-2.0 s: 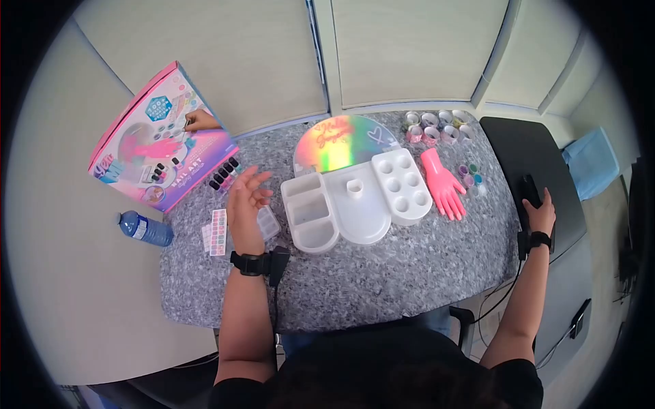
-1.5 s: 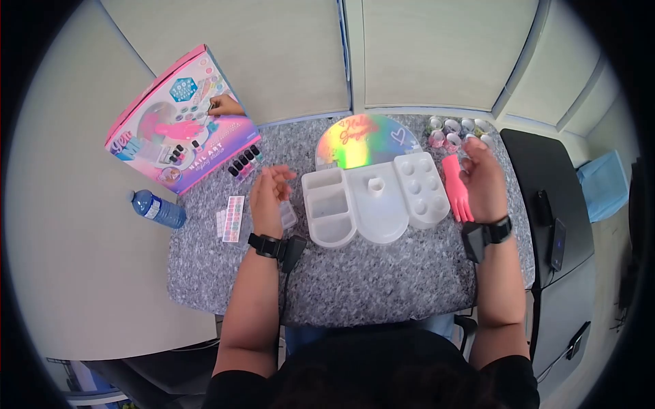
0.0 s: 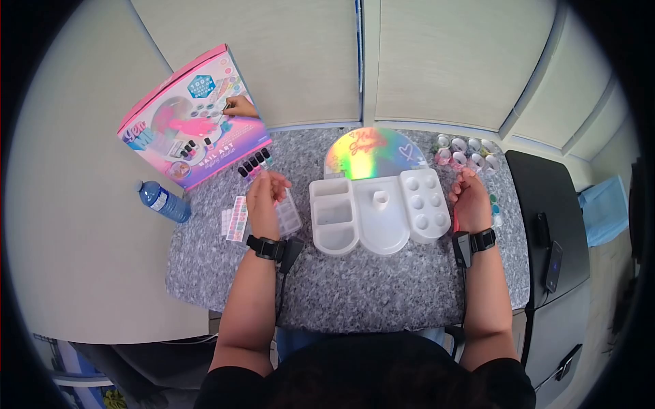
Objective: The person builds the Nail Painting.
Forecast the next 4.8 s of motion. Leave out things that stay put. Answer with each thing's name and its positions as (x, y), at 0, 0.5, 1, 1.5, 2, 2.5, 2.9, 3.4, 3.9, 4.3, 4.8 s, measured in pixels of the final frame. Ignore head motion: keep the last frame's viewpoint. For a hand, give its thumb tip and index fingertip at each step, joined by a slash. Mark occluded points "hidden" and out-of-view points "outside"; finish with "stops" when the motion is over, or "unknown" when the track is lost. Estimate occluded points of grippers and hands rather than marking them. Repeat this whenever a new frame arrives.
purple glitter pot: (483, 198) (483, 198) (483, 198) (483, 198) (483, 198) (467, 175) (416, 183) stops
green glitter pot: (492, 198) (492, 198) (492, 198) (492, 198) (492, 198) (492, 198) (492, 198) (476, 191) (455, 181) (433, 184) (435, 183)
left hand: (259, 170)/(281, 176) (262, 170)/(283, 177) (256, 171)/(269, 177) (257, 170)/(267, 174) (276, 173)/(285, 173) (316, 200)/(314, 177) stops
right hand: (467, 170)/(463, 168) (466, 171)/(462, 167) (466, 171)/(462, 167) (466, 171)/(462, 168) (491, 177)/(490, 170) (465, 175)/(470, 165) (416, 186)/(416, 177) (487, 195)/(495, 187) (454, 185)/(455, 170) (438, 189)/(437, 177) (487, 210)/(487, 195)

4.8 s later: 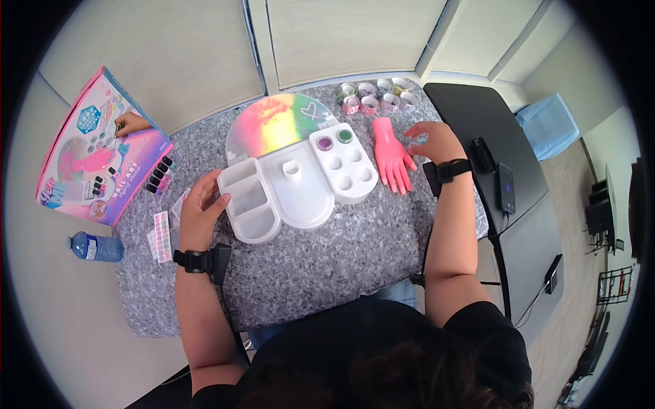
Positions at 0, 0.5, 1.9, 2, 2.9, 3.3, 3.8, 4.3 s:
pink glitter pot: (413, 148) (342, 159) (331, 165) stops
teal glitter pot: (424, 145) (424, 145) (360, 152) (358, 152) (352, 161) stops
white glitter pot: (430, 157) (430, 157) (430, 157) (430, 157) (430, 157) (430, 157) (408, 160) (374, 165)
right hand: (414, 148)/(411, 133) (349, 163)/(345, 153) (362, 159)/(359, 143) (361, 159)/(357, 144) (410, 146)/(409, 134) (353, 184)/(347, 176) (419, 158)/(431, 145) (380, 169)/(377, 153)

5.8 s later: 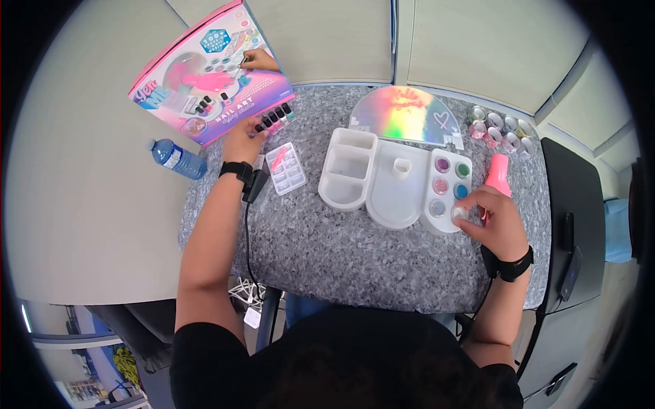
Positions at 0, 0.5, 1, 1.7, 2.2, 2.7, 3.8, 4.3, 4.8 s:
purple nail polish bottle: (262, 130) (327, 174) (330, 181) stops
pink nail polish bottle: (269, 125) (269, 125) (269, 125) (280, 128) (339, 185) stops
light pink nail polish bottle: (275, 121) (275, 121) (275, 121) (275, 121) (275, 121) hidden (348, 184) stops
left hand: (269, 127)/(261, 115) (323, 176)/(330, 162) (332, 182)/(330, 154) (285, 130)/(279, 121) (334, 187)/(338, 174) (324, 145)/(312, 117) (351, 187)/(359, 152) (348, 179)/(349, 144) (284, 118)/(271, 111)

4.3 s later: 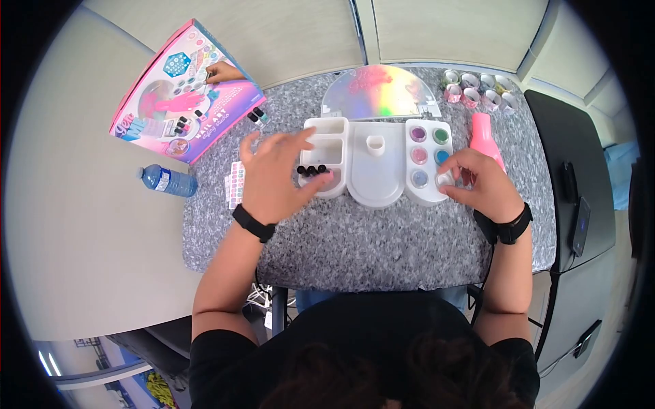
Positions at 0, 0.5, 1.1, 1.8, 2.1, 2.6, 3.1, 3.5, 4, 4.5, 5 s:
white glitter pot: (445, 180) (445, 179) (445, 180) (444, 181) (444, 179) (444, 180) (445, 179) (445, 179) (443, 163) (440, 155) (440, 155)
blue nail polish bottle: (256, 121) (254, 119) (322, 165) (331, 172) stops
mint green nail polish bottle: (262, 116) (262, 116) (262, 116) (262, 116) (262, 116) (267, 116) (318, 188) (324, 181) (319, 184) (319, 178) (319, 178)
purple patterned foil roll: (469, 81) (469, 81) (469, 81) (469, 81) (469, 81) (469, 81) (469, 81) (469, 81) (469, 81) (469, 81) (457, 111)
left hand: (322, 167)/(314, 133) (258, 121)/(246, 118) (319, 173)/(322, 156) (333, 180)/(331, 168) (312, 156)/(307, 138) (267, 117)/(262, 111) (314, 194)/(317, 178) (316, 186)/(321, 175) (320, 195)/(324, 174) (380, 206)/(382, 193) (385, 216)/(389, 206)
right hand: (446, 190)/(446, 172) (447, 189)/(446, 172) (446, 190)/(446, 172) (446, 191)/(446, 173) (446, 189)/(446, 171) (446, 190)/(446, 172) (446, 189)/(445, 171) (446, 189)/(445, 171) (444, 172)/(444, 156) (479, 99)/(474, 88) (465, 76)/(453, 72)

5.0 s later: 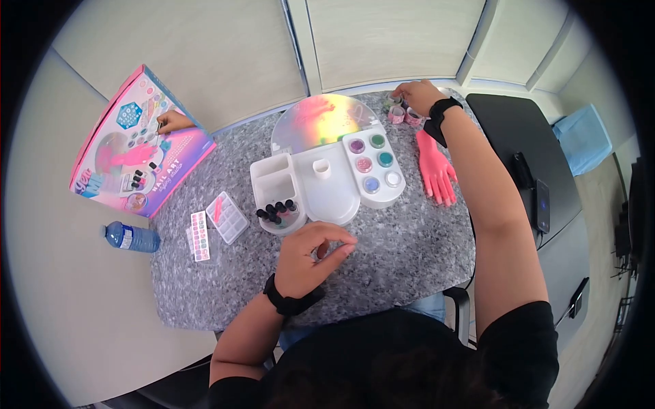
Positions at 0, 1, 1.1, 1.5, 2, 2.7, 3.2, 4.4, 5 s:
green patterned foil roll: (396, 98) (364, 261) stops
purple patterned foil roll: (403, 132) (370, 234) (370, 234) (370, 222) (365, 254) stops
silver blue foil roll: (428, 96) (428, 96) (428, 96) (428, 96) (428, 96) (428, 96) (428, 96) (409, 237) (379, 250)
yellow patterned foil roll: (444, 95) (444, 95) (444, 95) (444, 95) (444, 95) (444, 95) (444, 95) (420, 219) (430, 213)
left hand: (349, 247)/(350, 237) (347, 248)/(350, 235) (349, 251)/(353, 237) (350, 254)/(358, 230) (340, 265)/(340, 259) (348, 271)/(350, 260) (344, 252)/(346, 237) (316, 233)/(308, 209) (363, 281)/(365, 245)
right hand: (406, 94)/(395, 92) (386, 253)/(377, 252) (388, 249)/(378, 245) (393, 236)/(381, 233) (392, 270)/(378, 266) (392, 274)/(379, 268) (427, 180)/(417, 167) (417, 236)/(421, 231) (392, 263)/(392, 253)

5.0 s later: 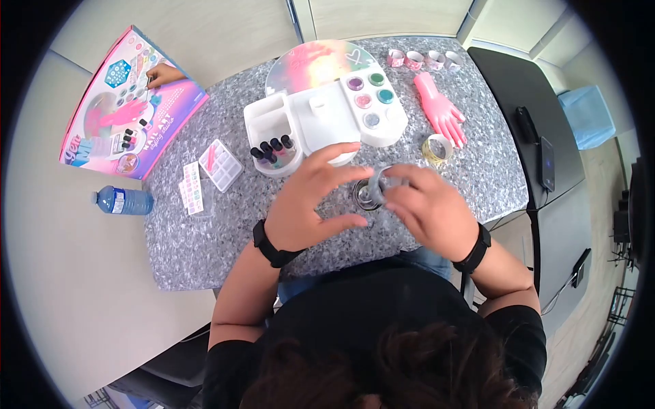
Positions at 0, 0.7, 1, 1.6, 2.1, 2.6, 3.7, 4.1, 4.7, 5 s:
green patterned foil roll: (365, 194) (365, 194) (365, 194) (359, 184) (365, 190) (365, 189) (365, 191) (359, 194) (355, 192) (316, 135)
purple patterned foil roll: (364, 193) (364, 193) (364, 193) (359, 183) (365, 189) (365, 188) (365, 190) (359, 193) (355, 192) (316, 135)
silver blue foil roll: (383, 186) (369, 194) (369, 193) (360, 185) (365, 190) (366, 188) (366, 191) (360, 193) (356, 192) (317, 135)
yellow patterned foil roll: (437, 149) (437, 149) (437, 149) (437, 149) (427, 149) (365, 182) (355, 186) (355, 196) (353, 194) (306, 134)
left hand: (368, 218)/(368, 175) (348, 211)/(342, 198) (343, 202)/(340, 197) (341, 203)/(342, 191) (349, 214)/(353, 194) (344, 203)/(342, 191) (310, 195)/(312, 199) (330, 215)/(330, 214) (348, 209)/(346, 199) (308, 165)/(300, 148)
right hand: (397, 199)/(397, 188) (391, 215)/(391, 207) (391, 215)/(391, 208) (389, 214)/(380, 204) (437, 167)/(434, 157) (385, 214)/(380, 205) (393, 211)/(386, 211) (390, 217)/(374, 206) (373, 214)/(357, 176) (309, 151)/(292, 106)

